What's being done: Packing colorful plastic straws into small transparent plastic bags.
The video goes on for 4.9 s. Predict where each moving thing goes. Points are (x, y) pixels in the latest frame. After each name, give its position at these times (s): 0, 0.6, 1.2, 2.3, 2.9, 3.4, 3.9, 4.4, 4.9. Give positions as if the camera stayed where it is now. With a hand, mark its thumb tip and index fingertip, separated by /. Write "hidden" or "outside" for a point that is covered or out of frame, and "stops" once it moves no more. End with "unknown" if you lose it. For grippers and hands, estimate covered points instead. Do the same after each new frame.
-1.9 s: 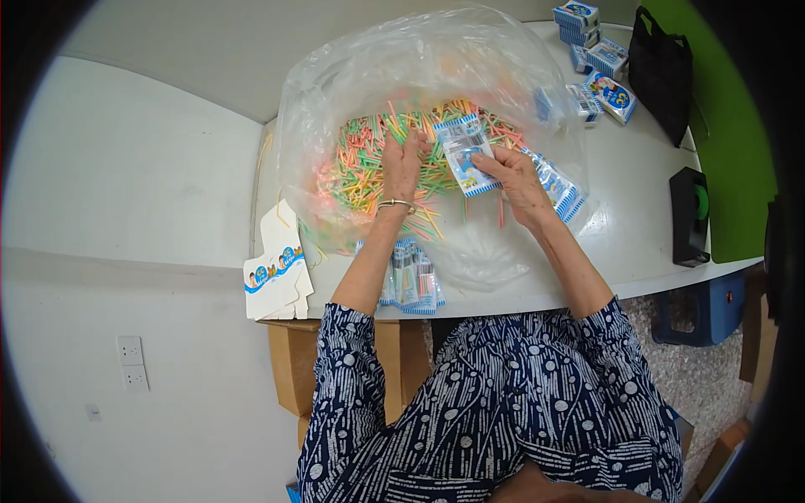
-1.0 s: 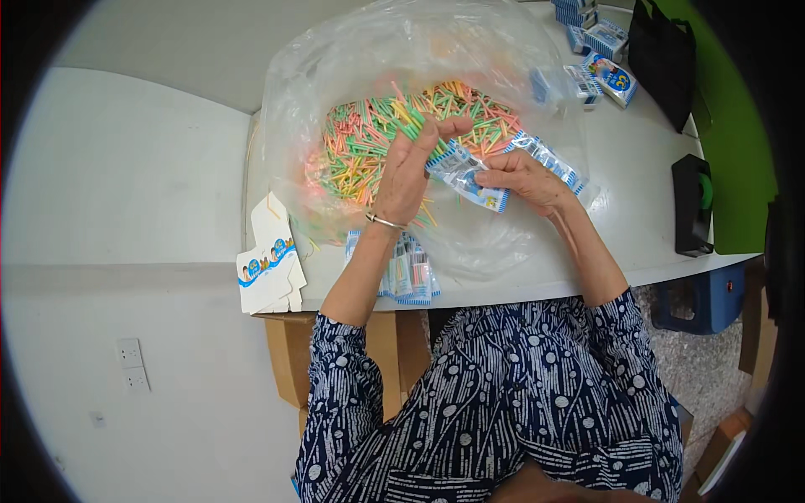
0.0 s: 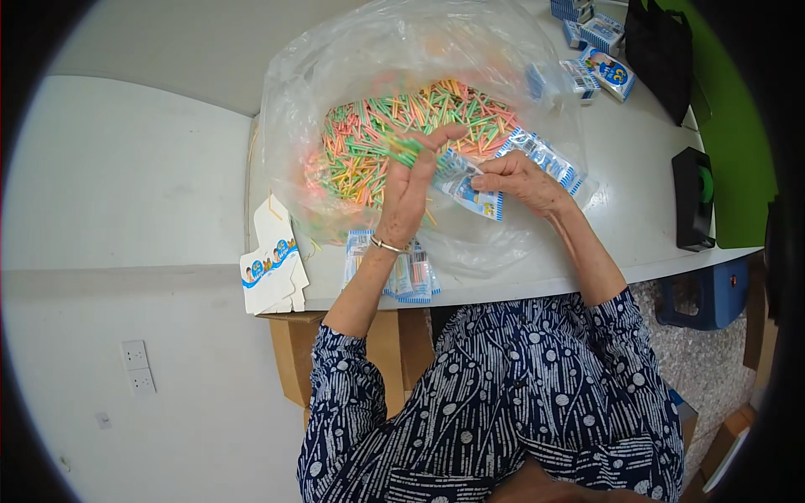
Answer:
small clear bag with blue striped edges: (469, 185) (468, 186) (455, 173) (446, 165) (442, 181) (450, 187) (454, 188) (363, 239) (372, 257)
bunch of mostly green and yellow straws: (407, 152) (410, 162) (456, 175) (450, 170) (446, 185) (451, 191) (456, 190) (367, 243) (375, 259)
left hand: (431, 150)/(451, 139) (429, 158)/(446, 152) (444, 161)/(429, 122) (445, 152)/(432, 117) (448, 169)/(438, 133) (456, 177)/(447, 135) (449, 176)/(444, 141) (359, 228)/(357, 203) (364, 262)/(336, 249)
right hand: (474, 184)/(469, 188) (474, 189)/(466, 191) (469, 169)/(455, 161) (449, 183)/(444, 183) (445, 195)/(454, 201) (454, 210)/(469, 213) (453, 210)/(447, 200) (418, 261)/(431, 273) (420, 270)/(440, 262)

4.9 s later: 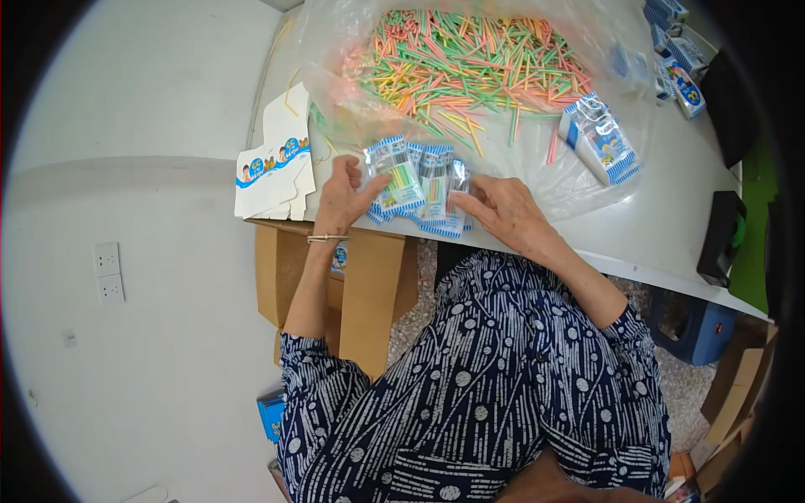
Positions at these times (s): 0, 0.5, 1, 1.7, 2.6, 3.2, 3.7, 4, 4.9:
small clear bag with blue striped edges: (395, 176) (405, 184) (410, 187) (415, 176) (428, 190) hidden hidden hidden hidden
stack of filled blue-striped bags: (425, 191) (421, 191) (422, 192) (422, 186) (428, 185) (423, 181) (426, 182) (427, 185) (452, 178)
left hand: (386, 179)/(355, 159) (407, 188)/(391, 179) (411, 194)/(393, 164) (411, 179)/(401, 158) (431, 192)/(399, 150) (436, 212)/(383, 147) (449, 220)/(369, 157) (448, 225)/(373, 162) (444, 214)/(451, 168)
right hand: (456, 201)/(475, 200) (452, 199)/(466, 176) (452, 199)/(467, 172) (452, 199)/(465, 170) (447, 197)/(451, 163) (440, 210)/(432, 156) (436, 230)/(429, 152) (444, 234)/(429, 146) (455, 217)/(439, 138)

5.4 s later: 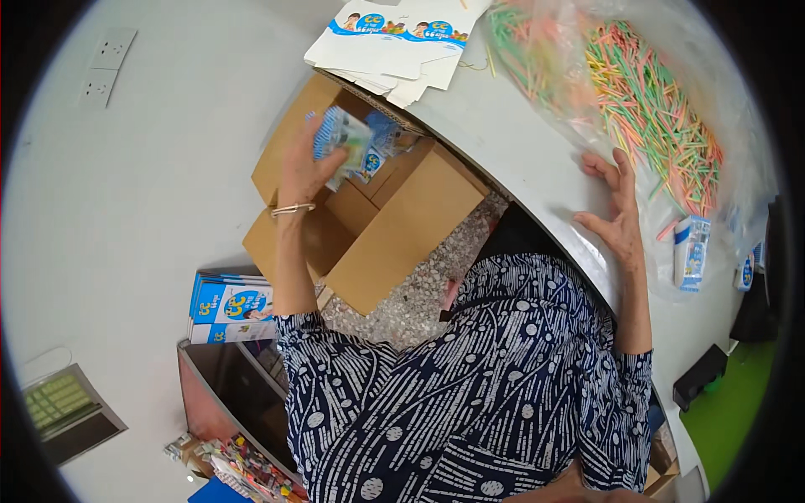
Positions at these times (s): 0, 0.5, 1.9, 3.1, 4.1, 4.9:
stack of filled blue-striped bags: (342, 145) (384, 135) hidden hidden hidden hidden
small clear bag with blue striped edges: hidden hidden (690, 248) (673, 234) (651, 213) (640, 206)
left hand: (350, 150)/(334, 119) (409, 155)/(399, 135) (376, 141)/(362, 120) (671, 208)/(678, 201) (642, 133)/(641, 127) (569, 77)/(571, 60)
right hand: (575, 221)/(614, 145) (587, 242)/(633, 168) (689, 256)/(693, 255) (678, 241)/(679, 237) (662, 224)/(654, 233) (653, 215)/(646, 229)

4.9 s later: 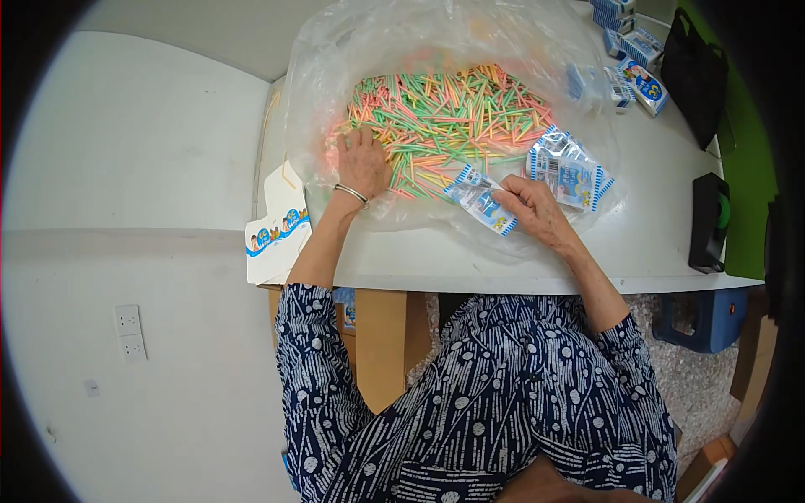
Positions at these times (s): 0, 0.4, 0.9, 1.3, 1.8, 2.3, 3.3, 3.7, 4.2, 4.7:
small clear bag with blue striped edges: (483, 201) (485, 169) (459, 80) (433, 84) (474, 105) (478, 101) (477, 168) (479, 175) (485, 182) (488, 190)
bunch of pink, yellow and green straws: hidden (352, 140) (440, 150) (450, 157) (436, 131) (447, 136) (417, 124) (432, 134) (438, 144) (444, 156)
left hand: (382, 164)/(374, 151) (372, 143)/(364, 133) (438, 130)/(452, 140) (445, 121)/(468, 133) (446, 115)/(451, 115) (460, 122)/(457, 113) (386, 86)/(423, 97) (413, 93)/(441, 108) (420, 110)/(458, 122) (444, 138)/(473, 141)
right hand: (496, 195)/(511, 205) (497, 175)/(500, 191) (466, 91)/(454, 93) (443, 95)/(434, 103) (473, 114)/(460, 112) (472, 112)/(457, 108) (487, 170)/(485, 182) (492, 174)/(487, 183) (495, 181)/(486, 185) (497, 187)/(488, 188)

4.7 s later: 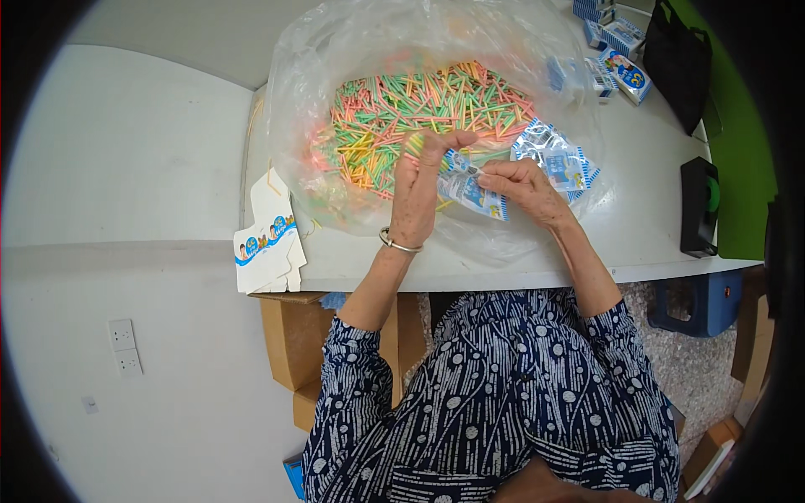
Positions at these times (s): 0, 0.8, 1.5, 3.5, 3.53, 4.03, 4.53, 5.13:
small clear bag with blue striped edges: (473, 186) (465, 167) (523, 196) (515, 228) stops
bunch of pink, yellow and green straws: (428, 153) (470, 172) (529, 200) (518, 230) stops
small clear bag with blue striped edges: hidden hidden hidden (507, 161) (500, 161) (468, 164) (476, 171) (481, 177)
bunch of green and pink straws: hidden hidden hidden (374, 136) (372, 134) (394, 128) (398, 134) (398, 135)
left hand: (426, 135)/(456, 137) (462, 149)/(458, 120) (452, 184)/(447, 166) (382, 128)/(388, 133) (375, 123)/(384, 130) (393, 113)/(409, 117) stops
right hand: (483, 183)/(473, 184) (475, 172)/(466, 169) (522, 208)/(526, 209) (520, 146)/(520, 140) (510, 147)/(509, 141) (477, 158)/(475, 159) (476, 165)/(471, 167) (485, 171)/(486, 183)

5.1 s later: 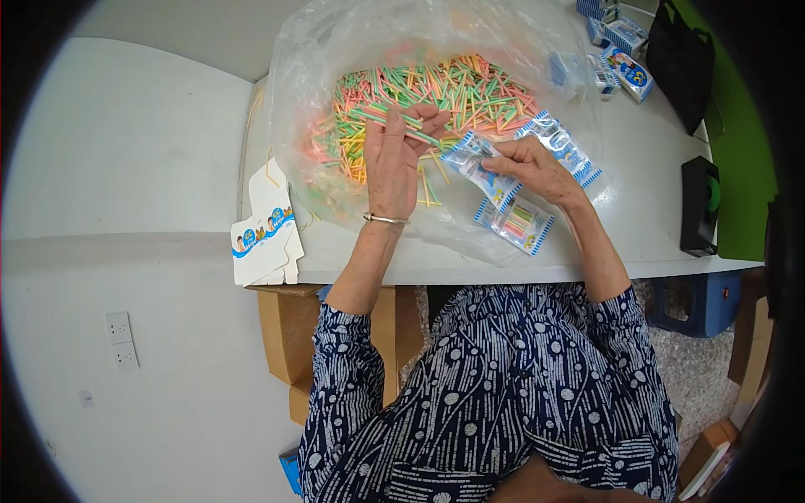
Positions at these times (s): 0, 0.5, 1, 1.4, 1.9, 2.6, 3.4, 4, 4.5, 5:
small clear bag with blue striped edges: (482, 170) (484, 180) (487, 181) (493, 160) (535, 131) (530, 130) (499, 148) (500, 155) (501, 156) (499, 144)
bunch of green and pink straws: (399, 126) (410, 131) (446, 144) (497, 168) (535, 139) (529, 138) (501, 156) (501, 163) (500, 164) hidden
bunch of mostly yellow and orange straws: hidden hidden hidden hidden hidden hidden (441, 60) (465, 88) (476, 102) hidden
left hand: (395, 109)/(415, 111) (406, 118)/(428, 118) (457, 148)/(469, 137) (410, 122)/(423, 115) (468, 115)/(448, 105) (452, 100)/(446, 93) (455, 67)/(471, 77) (488, 100)/(505, 102) (492, 110)/(503, 103) (498, 149)/(486, 96)
right hand: (486, 164)/(487, 176) (487, 175)/(478, 179) (490, 177)/(478, 181) (499, 160)/(486, 166) (541, 127)/(526, 127) (537, 125)/(523, 130) (506, 145)/(496, 151) (506, 150)/(490, 153) (507, 149)/(490, 150) (510, 135)/(492, 137)

